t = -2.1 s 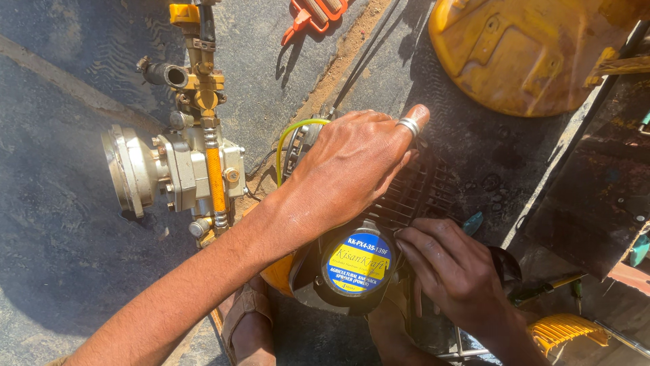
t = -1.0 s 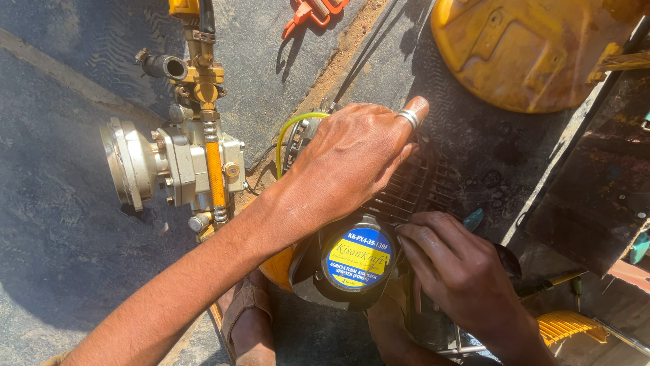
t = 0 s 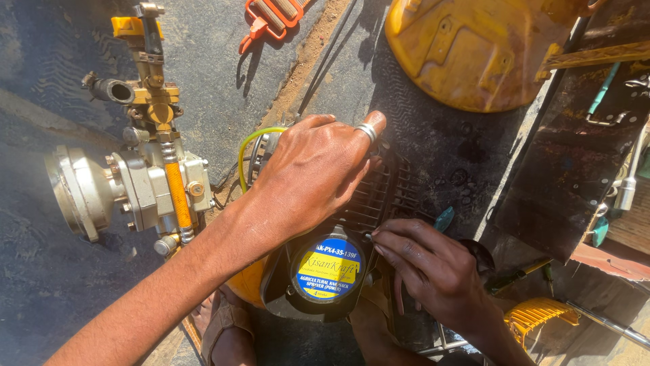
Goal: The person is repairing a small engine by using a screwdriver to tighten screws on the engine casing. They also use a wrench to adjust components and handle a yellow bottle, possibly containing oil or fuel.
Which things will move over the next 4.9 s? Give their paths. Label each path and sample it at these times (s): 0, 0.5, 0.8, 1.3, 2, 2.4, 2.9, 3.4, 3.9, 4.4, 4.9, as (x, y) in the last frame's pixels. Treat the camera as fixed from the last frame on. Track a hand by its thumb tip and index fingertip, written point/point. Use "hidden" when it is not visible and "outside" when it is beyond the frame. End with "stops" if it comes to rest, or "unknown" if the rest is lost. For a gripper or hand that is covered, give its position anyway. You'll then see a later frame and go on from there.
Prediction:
left hand: (371, 161)/(377, 118) (369, 160)/(378, 122) (373, 160)/(381, 117) (372, 162)/(375, 117) (372, 160)/(374, 109) (373, 159)/(373, 119) (314, 212)/(321, 190) (286, 246)/(300, 215) (292, 272)/(313, 234) (297, 251)/(300, 243) (299, 258)/(298, 246)
right hand: (382, 253)/(378, 235) (385, 253)/(381, 235) (392, 253)/(374, 236) (381, 257)/(370, 236) (378, 257)/(375, 236) (381, 257)/(373, 239) (381, 260)/(374, 242) (386, 245)/(388, 235) (361, 180)/(364, 129) (368, 172)/(370, 144) (371, 182)/(374, 153)

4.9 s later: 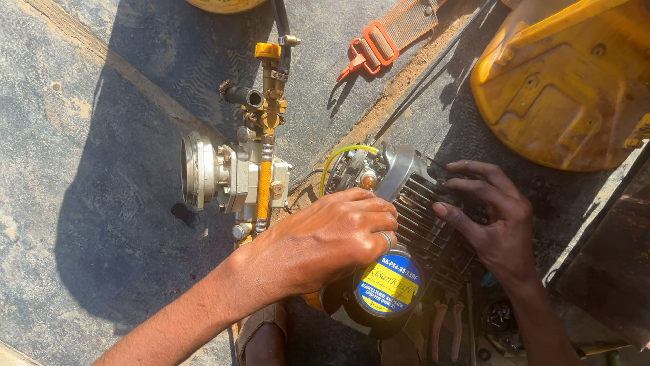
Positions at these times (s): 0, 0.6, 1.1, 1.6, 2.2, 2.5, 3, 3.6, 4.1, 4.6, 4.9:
teal T-handle screwdriver: (497, 268) (497, 268) (497, 268) (497, 268) (497, 268) (497, 268) (527, 317) outside (373, 352) (332, 344) (359, 353)
left hand: (368, 261)/(370, 250) (356, 258)/(361, 250) (370, 255)/(384, 238) (361, 262)/(398, 237) (344, 318)/(339, 295) (348, 306)/(343, 296) (341, 300)/(333, 298) (340, 303)/(337, 290) (338, 301)/(335, 287) (337, 294)/(339, 287) (337, 292)/(342, 285)
right hand: (437, 211)/(445, 185) (433, 208)/(445, 182) (430, 204)/(444, 181) (436, 203)/(445, 178) (508, 265)/(513, 254) (529, 313)/(533, 304) (476, 263)/(489, 249) outside/(515, 335) (382, 364)/(364, 330) outside/(335, 349) outside/(353, 347)

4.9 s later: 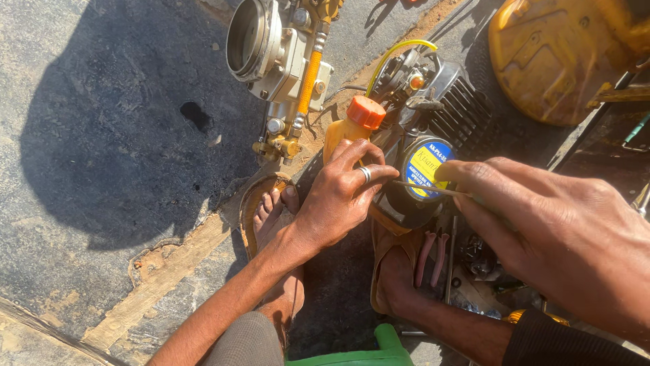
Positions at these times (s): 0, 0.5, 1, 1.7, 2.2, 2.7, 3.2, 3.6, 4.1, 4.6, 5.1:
teal T-handle screwdriver: (452, 193) (454, 203) (475, 212) (455, 198) (481, 209) (471, 220) (463, 197) (474, 193) (515, 176) (478, 179) (545, 146)
small metal screw: hidden hidden hidden hidden hidden hidden hidden hidden (391, 168) (406, 169) (409, 177)
left hand: (384, 188)/(396, 174) (387, 185)/(394, 172) (421, 203)/(431, 190) (410, 197)/(423, 183) (414, 209)/(441, 192) (415, 206)/(433, 189) (397, 207)/(429, 186) (388, 191)/(395, 169) (390, 181)/(393, 162) (392, 188)/(412, 161) (406, 181)/(411, 161)
right hand: (473, 240)/(453, 182) (437, 294)/(420, 201) (480, 179)/(464, 138) (451, 232)/(477, 200) (452, 250)/(494, 204) (479, 220)/(515, 229) (461, 268)/(459, 178) (467, 225)/(487, 201) (499, 198)/(498, 146) (463, 223)/(475, 163) (511, 156)/(512, 128)

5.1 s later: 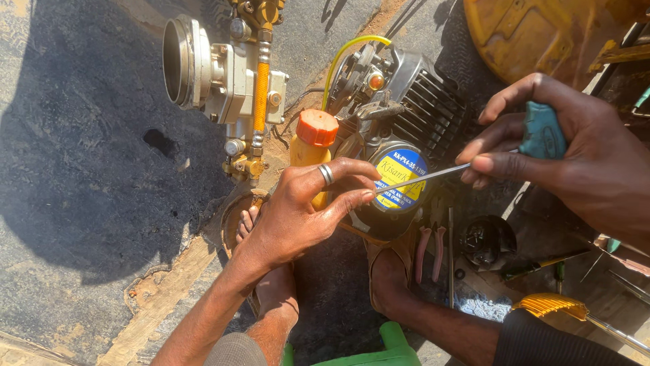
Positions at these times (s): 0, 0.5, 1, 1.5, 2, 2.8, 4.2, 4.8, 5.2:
teal T-handle screwdriver: (528, 142) (536, 140) (538, 143) (523, 152) (493, 177) (420, 261) (406, 250) (399, 278) (399, 267)
small metal screw: (378, 192) (376, 199) (377, 206) (368, 201) (353, 201) (350, 202) (331, 209) (325, 215) (324, 214)
left hand: (371, 200)/(375, 178) (379, 240)/(356, 149) (372, 220)/(341, 139) (368, 217)/(342, 146) (367, 220)/(341, 149) (365, 220)/(338, 150) stops
right hand: (489, 157)/(490, 124) (501, 155)/(501, 123) (501, 158)/(498, 126) (481, 167)/(481, 132) (447, 195)/(450, 158) (436, 303)/(384, 255) (414, 296)/(380, 228) (403, 304)/(384, 244) (409, 300)/(375, 236)

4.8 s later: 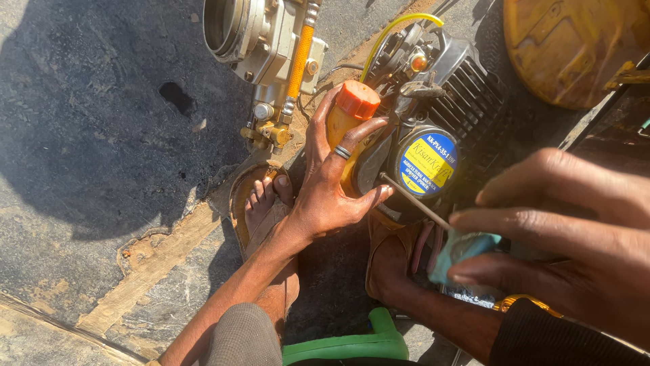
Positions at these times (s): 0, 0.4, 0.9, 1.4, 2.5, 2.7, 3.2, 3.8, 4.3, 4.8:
teal T-handle screwdriver: (460, 244) (463, 232) (467, 221) (461, 214) (466, 231) (474, 228) (432, 193) (468, 211) (453, 208) (478, 205)
left hand: (392, 193)/(383, 122) (392, 191)/(382, 122) (392, 192)/(383, 122) (392, 190)/(382, 121) (392, 194)/(389, 128) (392, 199)/(419, 127) (370, 201)/(457, 167) (375, 174)/(458, 165) (369, 185)/(462, 156) (367, 182)/(462, 154)
right hand: (459, 270)/(448, 209) (467, 267)/(443, 198) (477, 240)/(452, 180) (462, 233)/(447, 168) (456, 282)/(435, 201) (472, 267)/(457, 204) (469, 246)/(443, 205) (486, 252)/(451, 157) (459, 268)/(437, 205) (479, 242)/(458, 168)

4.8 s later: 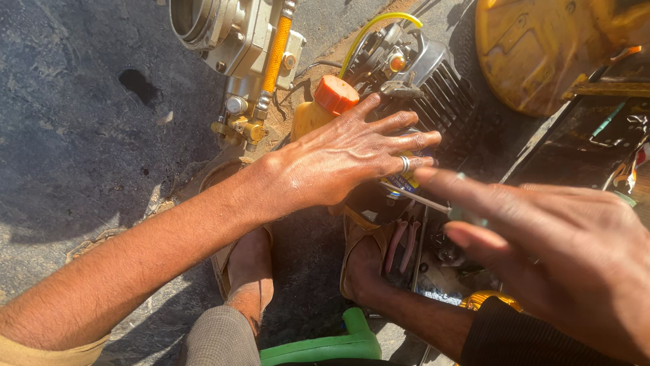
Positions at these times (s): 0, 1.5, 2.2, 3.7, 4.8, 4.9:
teal T-handle screwdriver: (455, 210) (465, 202) (484, 205) (511, 206) (533, 141) (536, 141)
small metal screw: hidden hidden hidden (381, 185) (368, 188) (369, 187)
left hand: (345, 186)/(437, 161) (345, 193)/(442, 159) (348, 191)/(439, 161) (367, 196)/(386, 175) (363, 236)/(357, 117) (367, 230)/(350, 123)
right hand: (455, 247)/(436, 174) (452, 218)/(448, 162) (464, 232)/(469, 144) (493, 225)/(501, 164) (524, 138)/(514, 112) (518, 140)/(512, 110)

